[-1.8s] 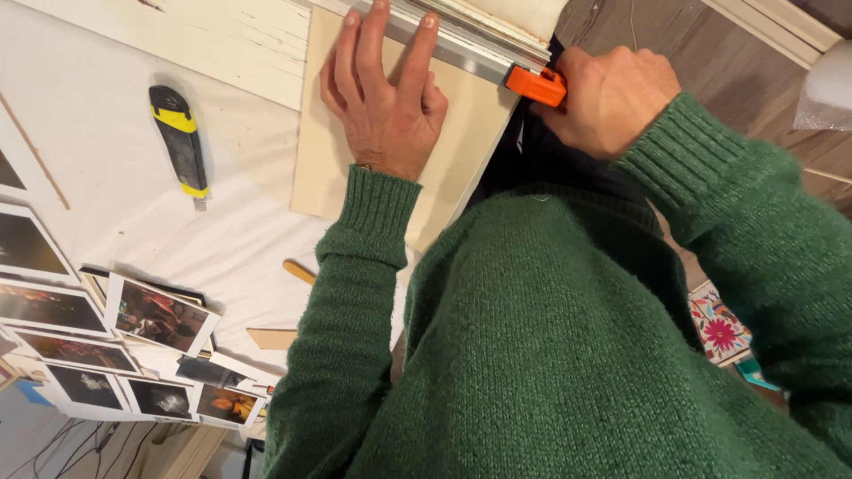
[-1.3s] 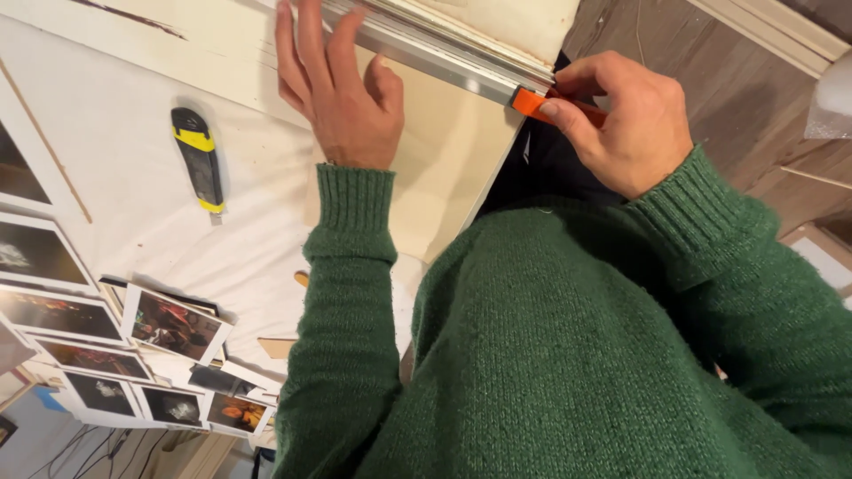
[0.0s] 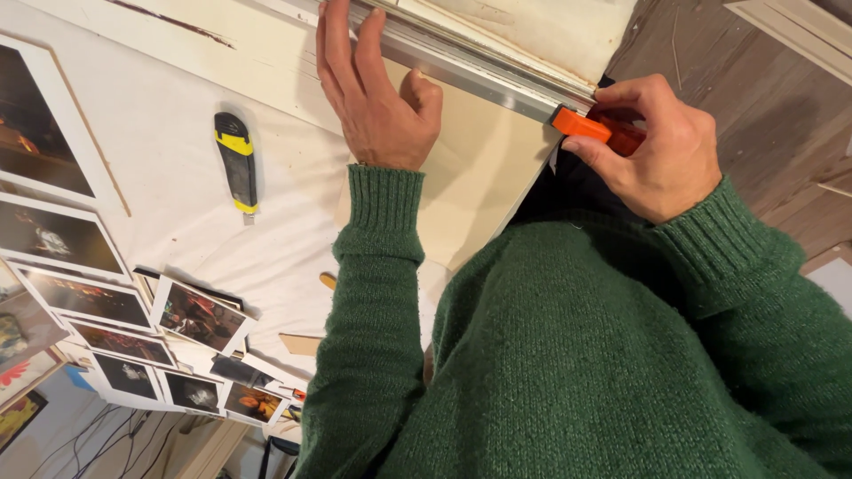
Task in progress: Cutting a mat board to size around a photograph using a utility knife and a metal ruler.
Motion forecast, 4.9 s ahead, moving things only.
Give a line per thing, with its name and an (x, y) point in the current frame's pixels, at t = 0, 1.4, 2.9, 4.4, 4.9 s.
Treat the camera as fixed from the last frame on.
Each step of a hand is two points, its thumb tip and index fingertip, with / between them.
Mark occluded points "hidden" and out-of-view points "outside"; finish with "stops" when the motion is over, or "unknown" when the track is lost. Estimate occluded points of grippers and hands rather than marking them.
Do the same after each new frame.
black and yellow utility knife: (237, 162) (242, 158) (667, 135) (639, 138) (459, 96)
orange spring clamp: (592, 128) (599, 161) stops
left hand: (411, 74)/(373, 16) (429, 81)/(417, 22) (535, 135)/(535, 85) (497, 112)/(436, 74) (475, 114)/(424, 75)
right hand: (570, 142)/(610, 92) (247, 160)/(223, 136) (650, 165)/(664, 121) (655, 153)/(666, 103) (496, 105)/(491, 65)

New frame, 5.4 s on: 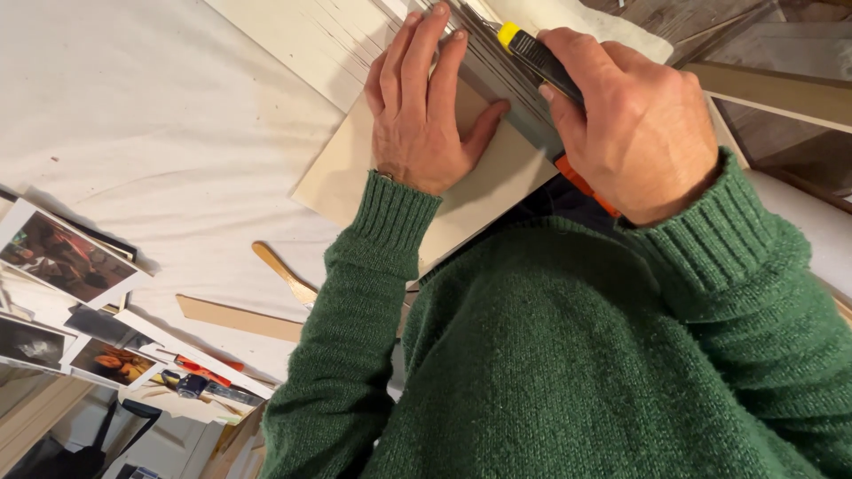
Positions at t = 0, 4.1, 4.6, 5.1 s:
black and yellow utility knife: (543, 63) hidden (667, 162) (590, 61)
left hand: (496, 101)/(455, 34) (561, 85)/outside (564, 82)/(474, 10) (569, 89)/(464, 4)

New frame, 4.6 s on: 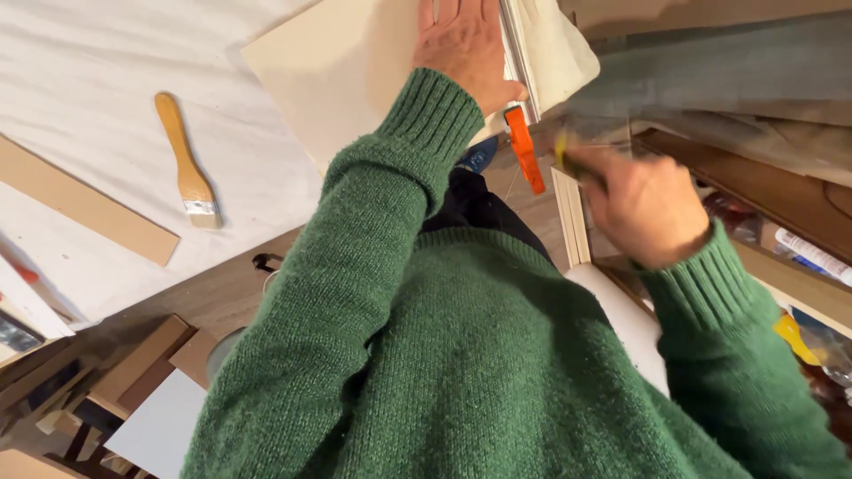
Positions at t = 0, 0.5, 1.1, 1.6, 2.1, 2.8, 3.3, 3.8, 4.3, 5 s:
black and yellow utility knife: (580, 165) (572, 52) outside (583, 147) (604, 125) outside (559, 105) (592, 139) outside (563, 113)
right hand: (584, 178)/(573, 144) (572, 71)/(576, 25) (543, 7)/outside (585, 161)/(575, 128) (603, 141)/(602, 95) (532, 1)/outside (561, 120)/(553, 80) (587, 149)/(588, 107) outside (566, 124)/(557, 86)

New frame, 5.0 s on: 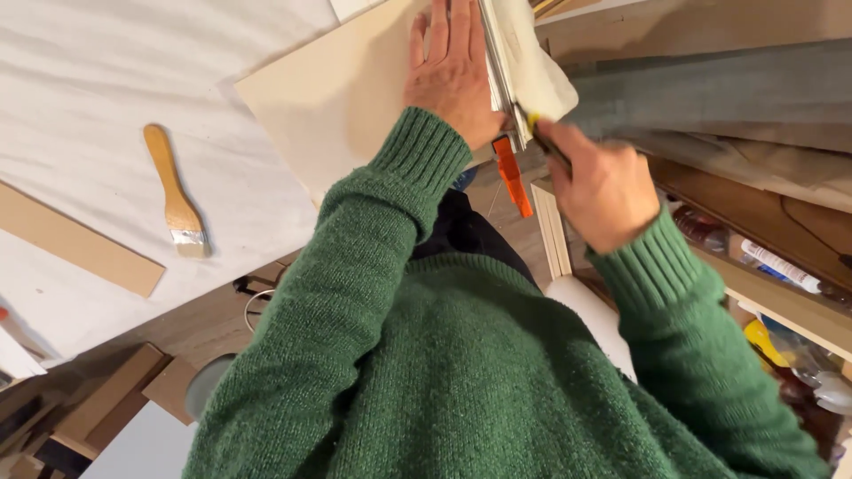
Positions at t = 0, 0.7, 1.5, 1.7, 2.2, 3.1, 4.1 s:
black and yellow utility knife: (551, 146) (530, 59) (521, 62) (550, 161) (576, 116) (533, 79) (580, 144)
right hand: (554, 156)/(545, 122) (529, 82)/(534, 36) (525, 83)/(517, 46) (554, 175)/(543, 142) (567, 135)/(568, 94) (530, 81)/(524, 46) (574, 166)/(574, 128)

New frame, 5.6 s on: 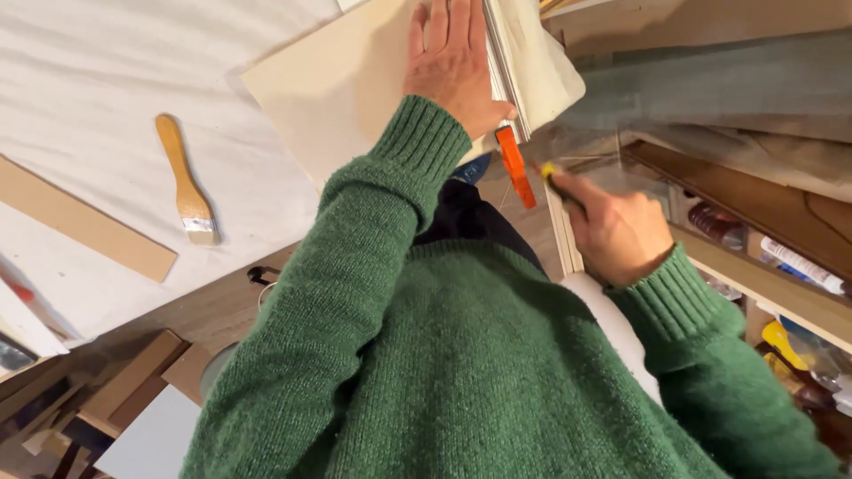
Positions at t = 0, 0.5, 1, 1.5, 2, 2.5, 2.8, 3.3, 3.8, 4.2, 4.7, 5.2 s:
black and yellow utility knife: (567, 194) (542, 37) (517, 8) (555, 170) (552, 52) (541, 35) (509, 7) (522, 51) (556, 163) (558, 170) (579, 151) (216, 146)
left hand: (508, 105)/outside (512, 108)/outside (507, 104)/outside (512, 107)/outside (515, 112)/outside (511, 109)/outside (513, 110)/outside (508, 101)/outside (512, 104)/outside (513, 107)/outside (544, 120)/(499, 37) (244, 139)/(206, 114)
right hand: (565, 198)/(557, 165) (540, 55)/(545, 9) (511, 14)/outside (558, 173)/(552, 137) (551, 77)/(555, 23) (542, 55)/(542, 0) (509, 20)/outside (521, 67)/(519, 16) (553, 178)/(551, 135) (563, 194)/(554, 161) (565, 185)/(593, 143) (516, 198)/(553, 151)

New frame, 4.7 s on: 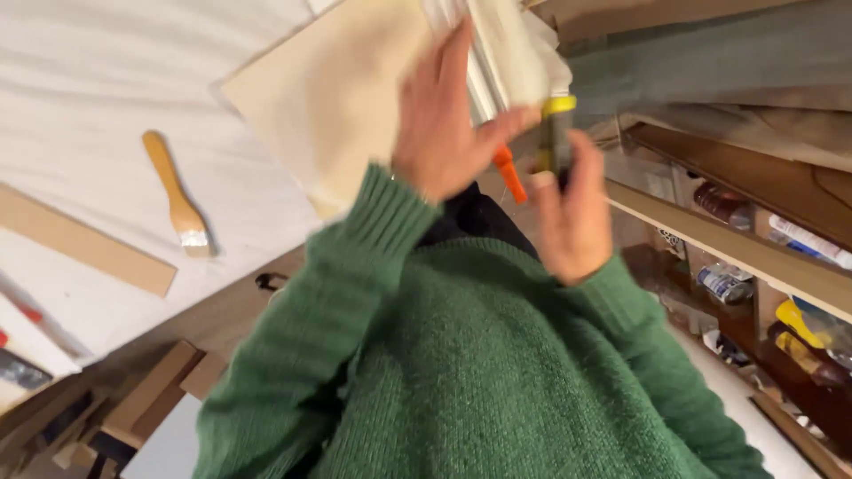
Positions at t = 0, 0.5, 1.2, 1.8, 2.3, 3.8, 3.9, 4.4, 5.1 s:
black and yellow utility knife: (559, 138) (206, 158) (212, 186) stops
orange spring clamp: (509, 170) (509, 170) (507, 185) (390, 131) (214, 37) (175, 61) stops
metal ruler: (474, 56) (474, 56) (474, 56) (474, 56) (474, 56) (512, 12) (510, 0) hidden hidden
cream mat board: (349, 101) (349, 101) (349, 101) (349, 101) (349, 101) (349, 101) (349, 101) (349, 101) (394, 111)
left hand: (519, 109)/(467, 30) (231, 150)/(192, 128) (404, 173)/(410, 124) (389, 129)/(382, 104) (244, 60)/outside (396, 191)/(384, 128) (396, 192)/(384, 129) (394, 191)/(389, 134) (391, 195)/(392, 136)
right hand: (545, 173)/(569, 129) (503, 190)/(537, 140) (504, 209)/(508, 204) (431, 232)/(455, 170) (511, 176)/(516, 156) (551, 16)/(555, 1) outside outside (508, 19)/(504, 17)

